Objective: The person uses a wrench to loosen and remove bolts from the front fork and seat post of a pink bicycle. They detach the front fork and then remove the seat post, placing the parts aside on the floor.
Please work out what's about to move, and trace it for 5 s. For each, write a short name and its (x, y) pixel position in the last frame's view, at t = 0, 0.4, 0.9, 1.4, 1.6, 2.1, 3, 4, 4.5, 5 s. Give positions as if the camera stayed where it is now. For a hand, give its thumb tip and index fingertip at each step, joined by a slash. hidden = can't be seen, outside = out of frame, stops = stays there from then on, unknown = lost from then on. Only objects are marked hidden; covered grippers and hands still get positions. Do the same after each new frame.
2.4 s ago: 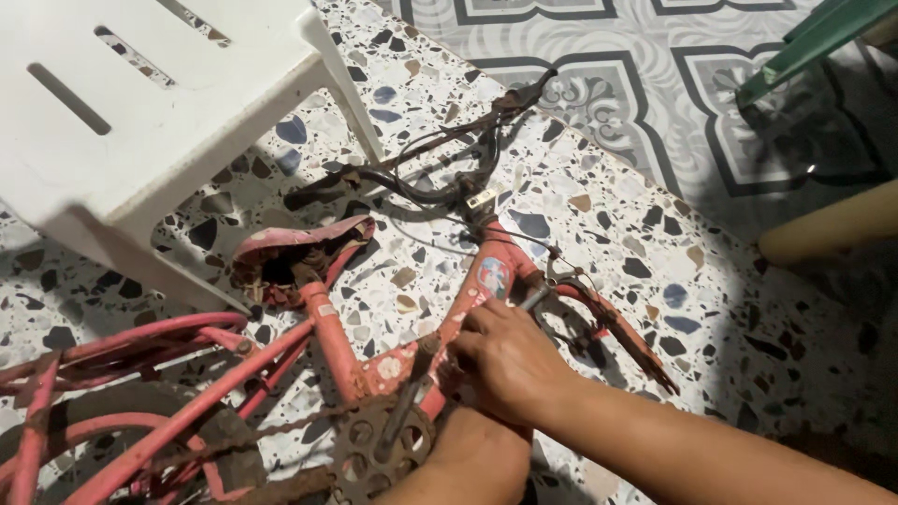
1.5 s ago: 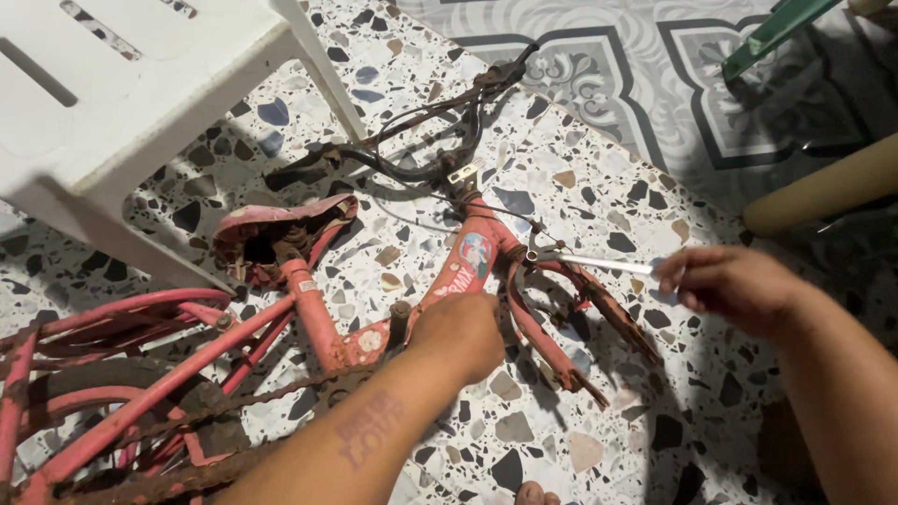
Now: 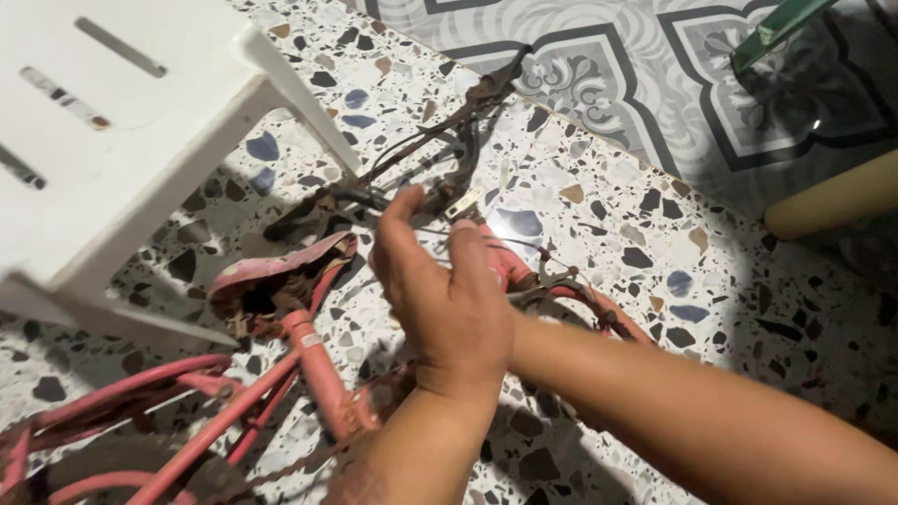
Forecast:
metal offset ring wrench: (516, 299) (551, 352) (616, 293) (601, 295) (644, 279) (813, 339) (831, 372) outside outside outside
left hand: (462, 225)/(414, 194) (489, 243)/(453, 213) (526, 309)/(517, 293) (524, 277)/(537, 276) (515, 251)/(515, 246) (700, 276)/(703, 258) (706, 309)/(711, 297) (868, 386)/(897, 349) outside outside
right hand: (437, 319)/(424, 291) (545, 462)/(540, 444) (700, 319)/(672, 318) (714, 357)/(646, 328) (784, 325)/(677, 276) (892, 431)/(876, 393) outside/(892, 411) outside outside outside

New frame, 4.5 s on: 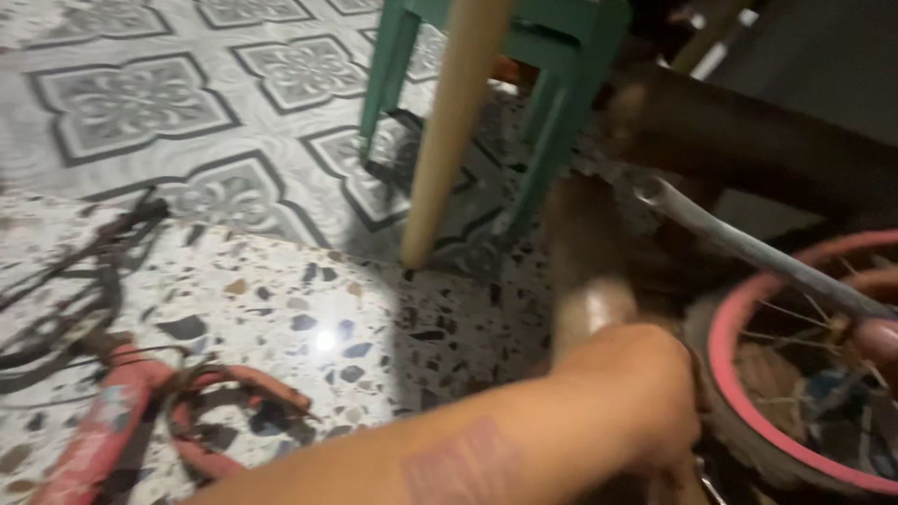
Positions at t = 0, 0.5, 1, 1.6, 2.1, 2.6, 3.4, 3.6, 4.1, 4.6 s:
metal offset ring wrench: (765, 257) (616, 258) (326, 383) (284, 420) (327, 387) (304, 346) (325, 369) (323, 371) (342, 381) (331, 370)
rusty pink bicycle frame: (77, 456) (77, 456) (77, 456) (23, 500) (9, 502) outside outside outside (18, 492) (18, 486)
left hand: (668, 439)/(673, 413) (424, 266)/(432, 249) (174, 385)/(199, 369) (235, 427)/(250, 428) (226, 412)/(232, 402) (241, 431)/(244, 401) (220, 431)/(216, 411) (220, 435)/(217, 416) (243, 443)/(242, 422) (259, 436)/(243, 418)
right hand: (827, 325)/(823, 315) (676, 309)/(684, 294) (358, 382)/(350, 373) (322, 425)/(318, 407) (351, 408)/(365, 396) (325, 365)/(331, 344) (342, 377)/(345, 382) (337, 375)/(340, 373) (356, 382)/(359, 390) (317, 405)/(329, 410)

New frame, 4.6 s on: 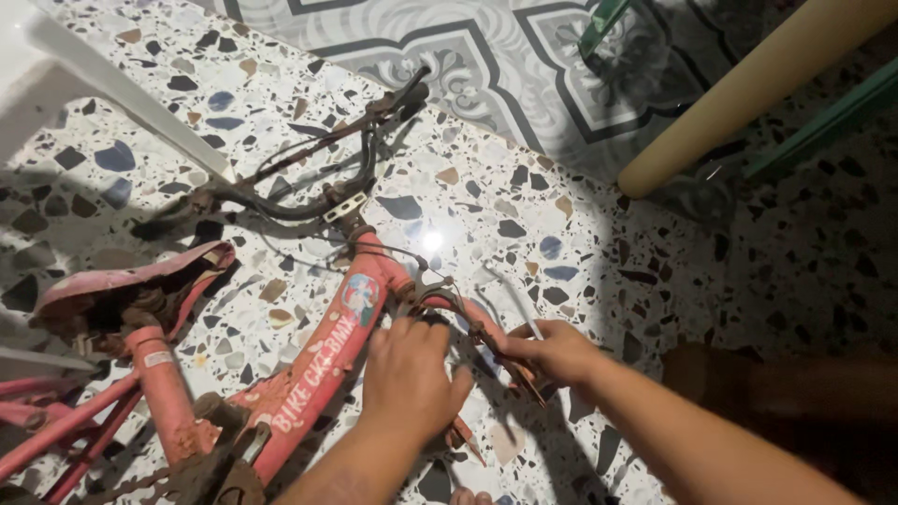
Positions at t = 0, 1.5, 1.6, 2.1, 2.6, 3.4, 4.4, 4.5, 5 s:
metal offset ring wrench: (521, 307) (508, 291) (528, 313) (523, 301) (514, 309) (516, 319) (469, 277) (458, 275) (461, 279)
rusty pink bicycle frame: (299, 393) (286, 394) (288, 393) (289, 383) (290, 383) (291, 382) (279, 381) (274, 379) (267, 388)
left hand: (460, 366)/(445, 342) (468, 329)/(455, 321) (468, 326)/(453, 322) (469, 312)/(457, 309) (461, 320)/(451, 320) (460, 323)/(453, 329) (456, 309)/(451, 314) (455, 310)/(453, 307) (449, 299)/(454, 306)
right hand: (504, 343)/(508, 348) (533, 317)/(529, 319) (554, 334)/(553, 341) (546, 324)/(539, 314) (540, 329)/(538, 334) (535, 335)/(533, 324) (505, 261)/(505, 266) (498, 253)/(502, 258) (499, 268)/(505, 267)

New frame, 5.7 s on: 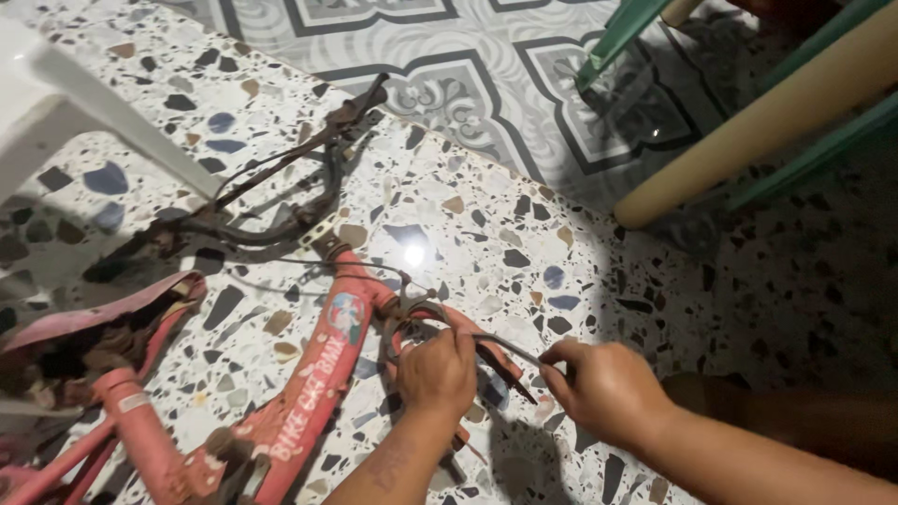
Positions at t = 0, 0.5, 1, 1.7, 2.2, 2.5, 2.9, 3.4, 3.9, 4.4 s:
metal offset ring wrench: (522, 352) (520, 308) (530, 323) (536, 344) (529, 355) (525, 339) (508, 323) (472, 299) (460, 267) (495, 307)
left hand: (466, 330)/(457, 352) (456, 320)/(449, 329) (428, 334)/(428, 285) (410, 342)/(414, 278) (423, 326)/(427, 289) (443, 301)/(425, 291) (438, 297)/(424, 290) (440, 300)/(424, 292) (434, 304)/(425, 292) (434, 321)/(427, 297)
right hand: (543, 373)/(542, 362) (558, 316)/(555, 301) (558, 336)/(554, 326) (574, 371)/(556, 346) (572, 387)/(559, 365) (570, 368)/(552, 347) (548, 342)/(536, 331) (464, 261)/(457, 255) (415, 222)/(427, 212) (501, 277)/(489, 276)

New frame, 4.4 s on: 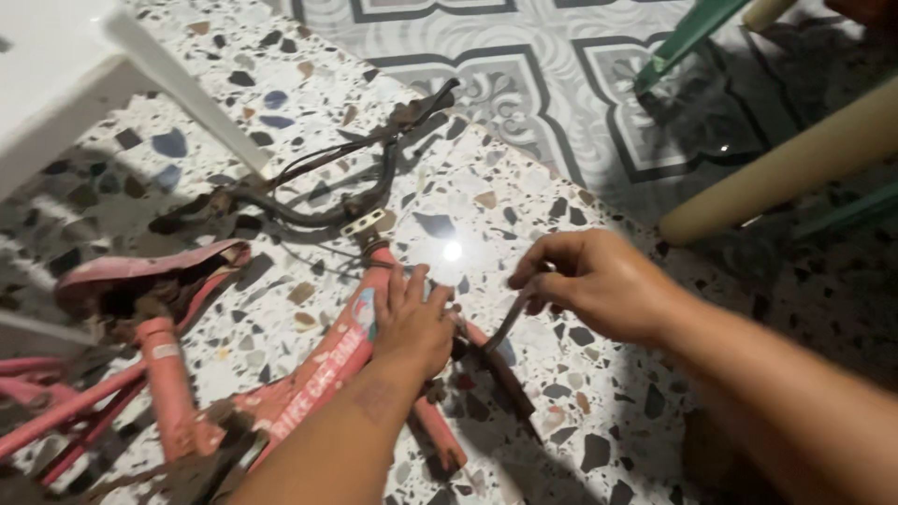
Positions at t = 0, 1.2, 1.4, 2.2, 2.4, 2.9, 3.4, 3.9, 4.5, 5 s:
metal offset ring wrench: (515, 309) (454, 279) (472, 295) (524, 335) (523, 332) (511, 285) (535, 297) (542, 327) (531, 334) (517, 326)
rusty pink bicycle frame: (305, 393) (317, 382) (318, 377) (318, 374) (304, 383) (297, 393) (305, 385) (303, 385) (294, 404) (295, 403)
left hand: (455, 315)/(451, 290) (481, 352)/(455, 298) (480, 361)/(455, 297) (483, 349)/(456, 297) (482, 347)/(453, 298) (478, 348)/(455, 301) (479, 347)/(455, 300) (483, 348)/(457, 302) (465, 348)/(450, 332) (467, 370)/(469, 345)
right hand: (525, 279)/(513, 276) (426, 243)/(434, 257) (436, 242)/(438, 249) (556, 340)/(545, 345) (552, 301)/(530, 322) (490, 244)/(498, 279) (546, 241)/(538, 272) (571, 289)/(555, 315) (557, 302)/(545, 335) (522, 280)/(514, 327)

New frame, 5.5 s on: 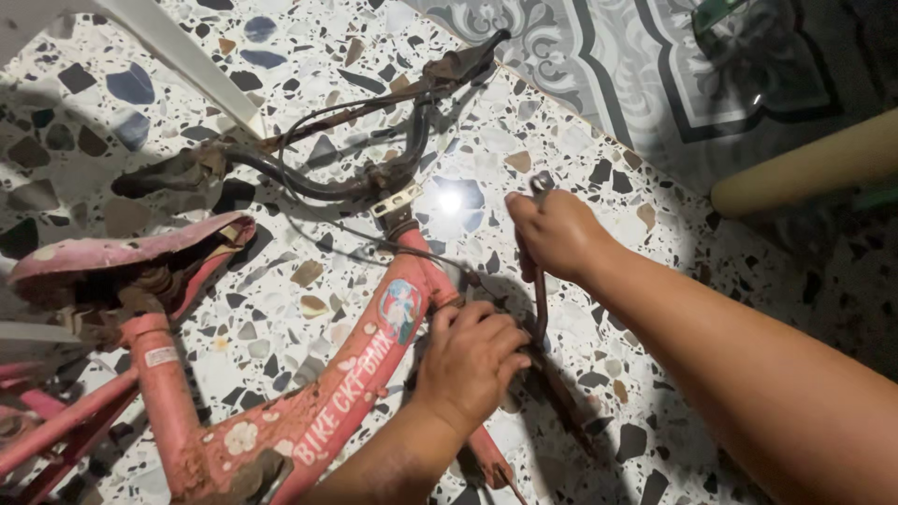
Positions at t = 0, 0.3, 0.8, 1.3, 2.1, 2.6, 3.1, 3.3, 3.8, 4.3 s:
metal offset ring wrench: (540, 274) (516, 266) (477, 250) (496, 278) (620, 289) (603, 307) (627, 291) (595, 310) (600, 312) (581, 308)
rusty pink bicycle frame: (330, 414) (325, 406) (337, 398) (325, 407) (326, 399) (323, 397) (318, 400) (324, 405) (324, 391) (324, 368)
left hand: (525, 364)/(522, 338) (523, 360)/(518, 334) (528, 375)/(508, 336) (535, 369)/(511, 342) (522, 366)/(514, 347) (448, 340)/(457, 317) (434, 334)/(435, 310) (438, 319)/(440, 300) (467, 315)/(465, 309) (466, 319)/(450, 306)
right hand: (508, 198)/(525, 261) (476, 195)/(498, 245) (463, 198)/(477, 196) (463, 221)/(462, 210) (621, 255)/(604, 266) (649, 322)/(630, 316) (674, 286)/(670, 290) (638, 314)/(638, 308) (649, 312)/(652, 314) (627, 309)/(629, 319)

